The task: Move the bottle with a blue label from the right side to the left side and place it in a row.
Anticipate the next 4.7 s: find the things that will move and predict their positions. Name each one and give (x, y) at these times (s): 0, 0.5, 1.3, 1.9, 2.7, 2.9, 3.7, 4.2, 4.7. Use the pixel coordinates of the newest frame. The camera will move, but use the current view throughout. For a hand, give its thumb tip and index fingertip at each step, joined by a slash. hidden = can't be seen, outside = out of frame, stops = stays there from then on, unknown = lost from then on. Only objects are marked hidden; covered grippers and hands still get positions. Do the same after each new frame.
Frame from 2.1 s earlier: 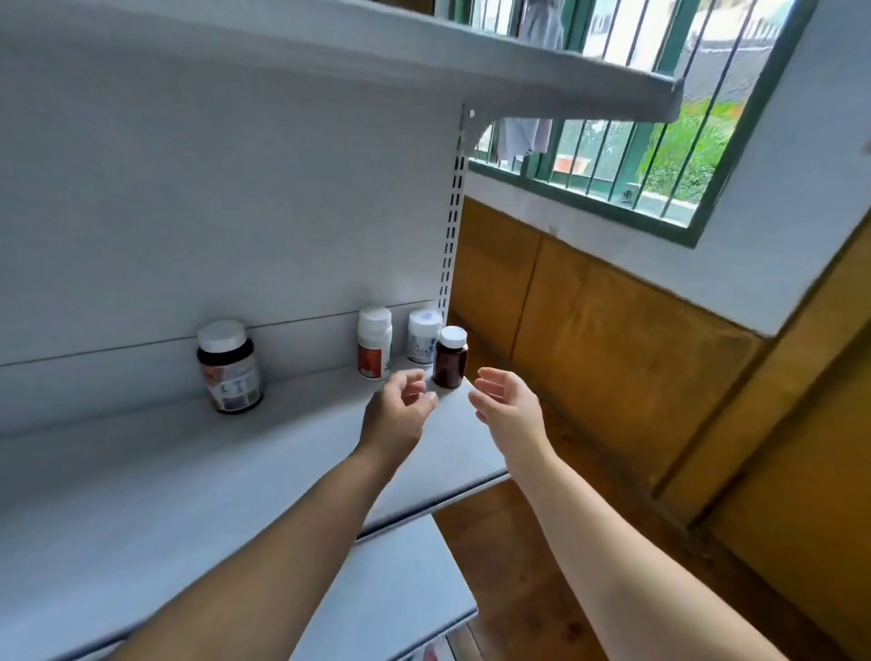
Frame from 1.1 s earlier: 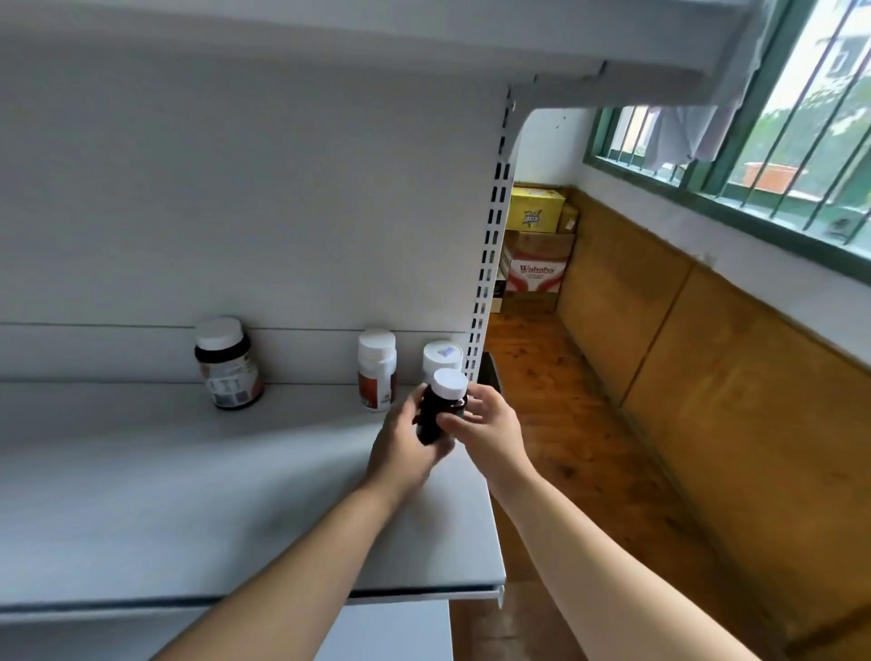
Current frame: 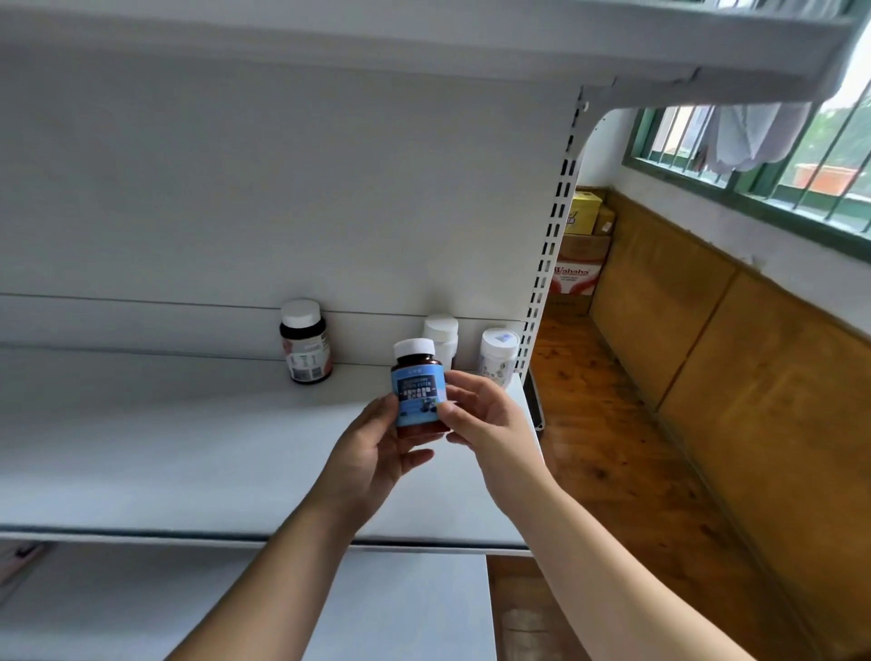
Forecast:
dark bottle with blue label: (418, 388) (380, 394) outside outside outside outside outside outside outside
left hand: (395, 397)/(427, 390) (376, 407)/(370, 388) outside unknown
right hand: (436, 405)/(437, 378) (396, 415)/(390, 380) outside outside outside outside outside outside outside

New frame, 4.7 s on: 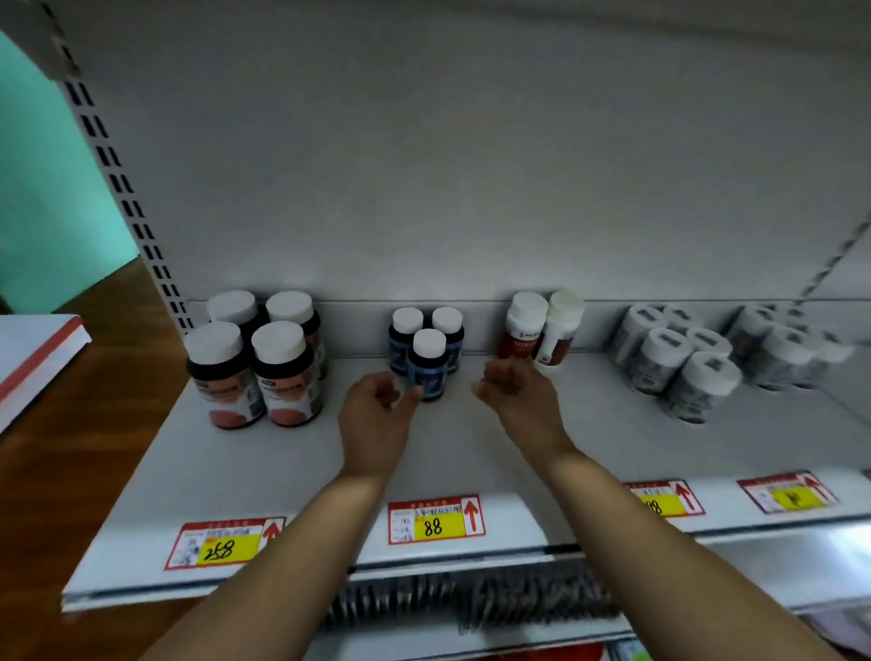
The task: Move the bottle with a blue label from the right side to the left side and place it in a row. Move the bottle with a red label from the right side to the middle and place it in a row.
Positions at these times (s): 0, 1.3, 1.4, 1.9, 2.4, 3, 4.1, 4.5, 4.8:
left hand: (417, 386)/(392, 375) outside outside outside outside outside outside outside outside
right hand: (473, 385)/(484, 370) outside outside outside outside outside outside outside outside

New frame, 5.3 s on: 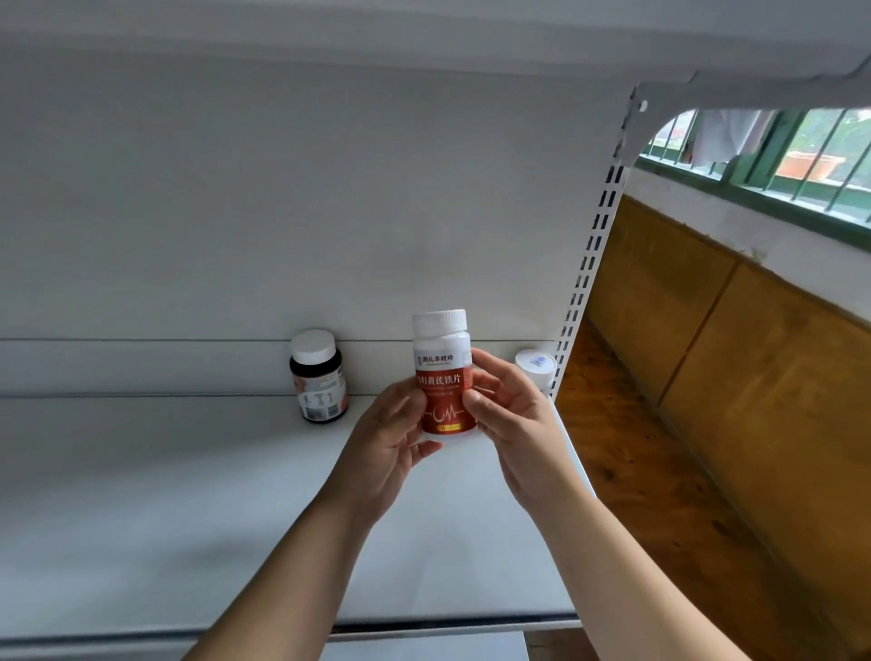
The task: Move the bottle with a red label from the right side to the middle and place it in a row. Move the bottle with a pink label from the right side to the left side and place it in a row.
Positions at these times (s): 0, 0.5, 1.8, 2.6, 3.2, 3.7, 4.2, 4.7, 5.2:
white bottle with red label: (444, 372) (299, 399) hidden outside outside outside outside outside hidden
left hand: (435, 401)/(449, 378) (298, 439)/(297, 414) unknown
right hand: (461, 398)/(462, 355) (333, 414)/(321, 376) unknown

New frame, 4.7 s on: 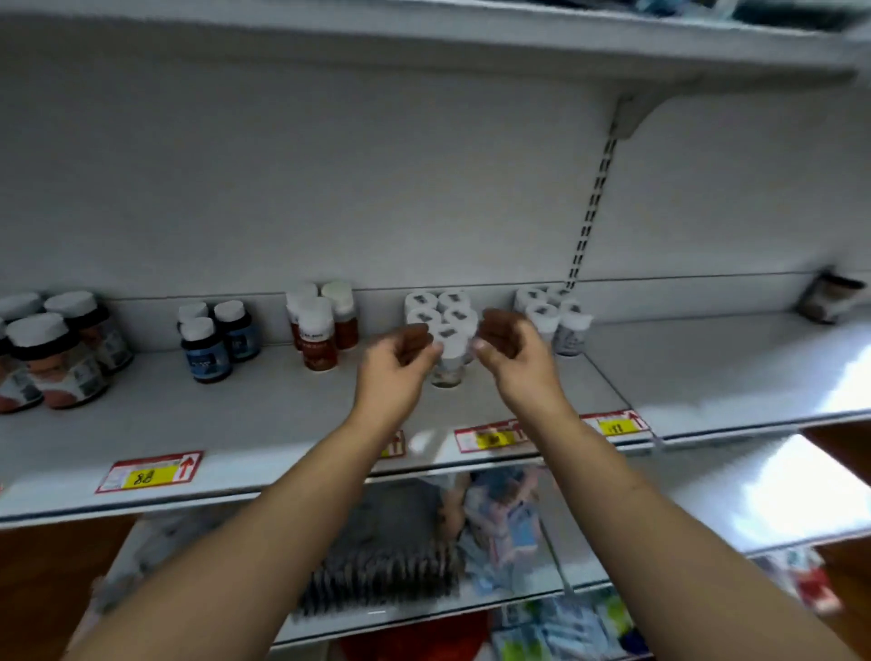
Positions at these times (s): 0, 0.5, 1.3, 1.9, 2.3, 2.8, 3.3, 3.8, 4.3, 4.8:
dark bottle with pink label: (830, 296) (830, 296) (830, 296) (830, 296) (833, 294) outside outside outside outside outside
left hand: (438, 343)/(428, 328) outside outside (851, 316)/(825, 304) (870, 305)/(837, 296) outside outside outside outside outside
right hand: (471, 343)/(478, 314) outside outside outside/(862, 293) (847, 305)/(830, 287) outside outside outside outside outside

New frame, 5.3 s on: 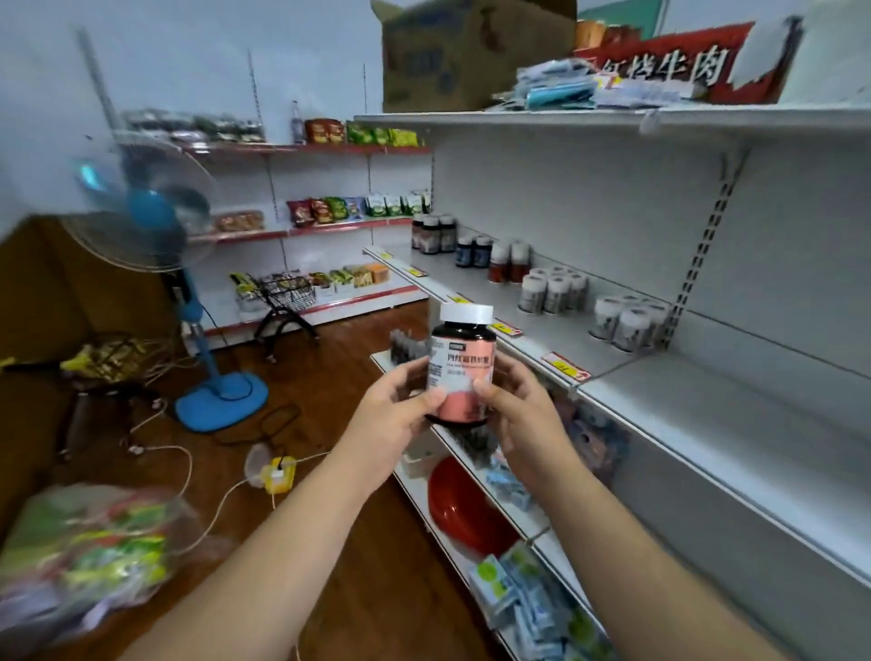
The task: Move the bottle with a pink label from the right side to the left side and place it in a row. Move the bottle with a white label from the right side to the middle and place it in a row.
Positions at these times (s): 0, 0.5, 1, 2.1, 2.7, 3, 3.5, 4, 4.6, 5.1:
dark bottle with pink label: (461, 365) (377, 291) (372, 235) (409, 236) stops
left hand: (443, 395)/(442, 358) (364, 309)/(368, 290) (366, 243)/(369, 235) (401, 241)/(408, 236) (402, 237)/(409, 235) (393, 234)/(399, 235) (416, 245)/(425, 243) (499, 316)/(513, 311) outside outside
right hand: (472, 388)/(476, 354) (375, 298)/(387, 282) (371, 240)/(381, 231) (398, 240)/(413, 239) (404, 242)/(414, 243) (405, 238)/(412, 237) (426, 248)/(431, 246) (504, 327)/(513, 322) outside unknown

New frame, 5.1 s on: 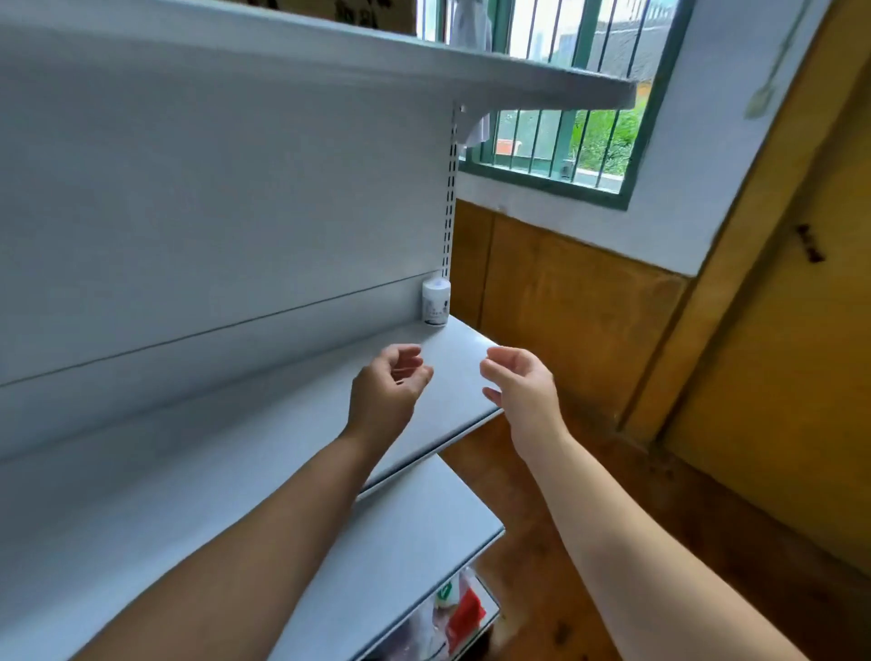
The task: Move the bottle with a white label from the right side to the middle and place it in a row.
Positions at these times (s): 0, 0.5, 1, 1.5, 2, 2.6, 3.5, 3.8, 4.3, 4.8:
white bottle with white label: (435, 301) (435, 301) (435, 299) (439, 290) (446, 285) (435, 281) (329, 401) outside hidden outside
left hand: (429, 365)/(423, 350) (426, 320)/(416, 312) (431, 317)/(422, 304) (441, 303)/(429, 280) (460, 285)/(438, 276) (429, 291)/(429, 277) (340, 426)/(321, 399) outside unknown
right hand: (481, 356)/(486, 347) (456, 311)/(465, 298) (438, 310)/(437, 282) (446, 287)/(439, 279) (454, 269)/(438, 283) (450, 289)/(445, 261) (358, 415)/(331, 377) outside unknown

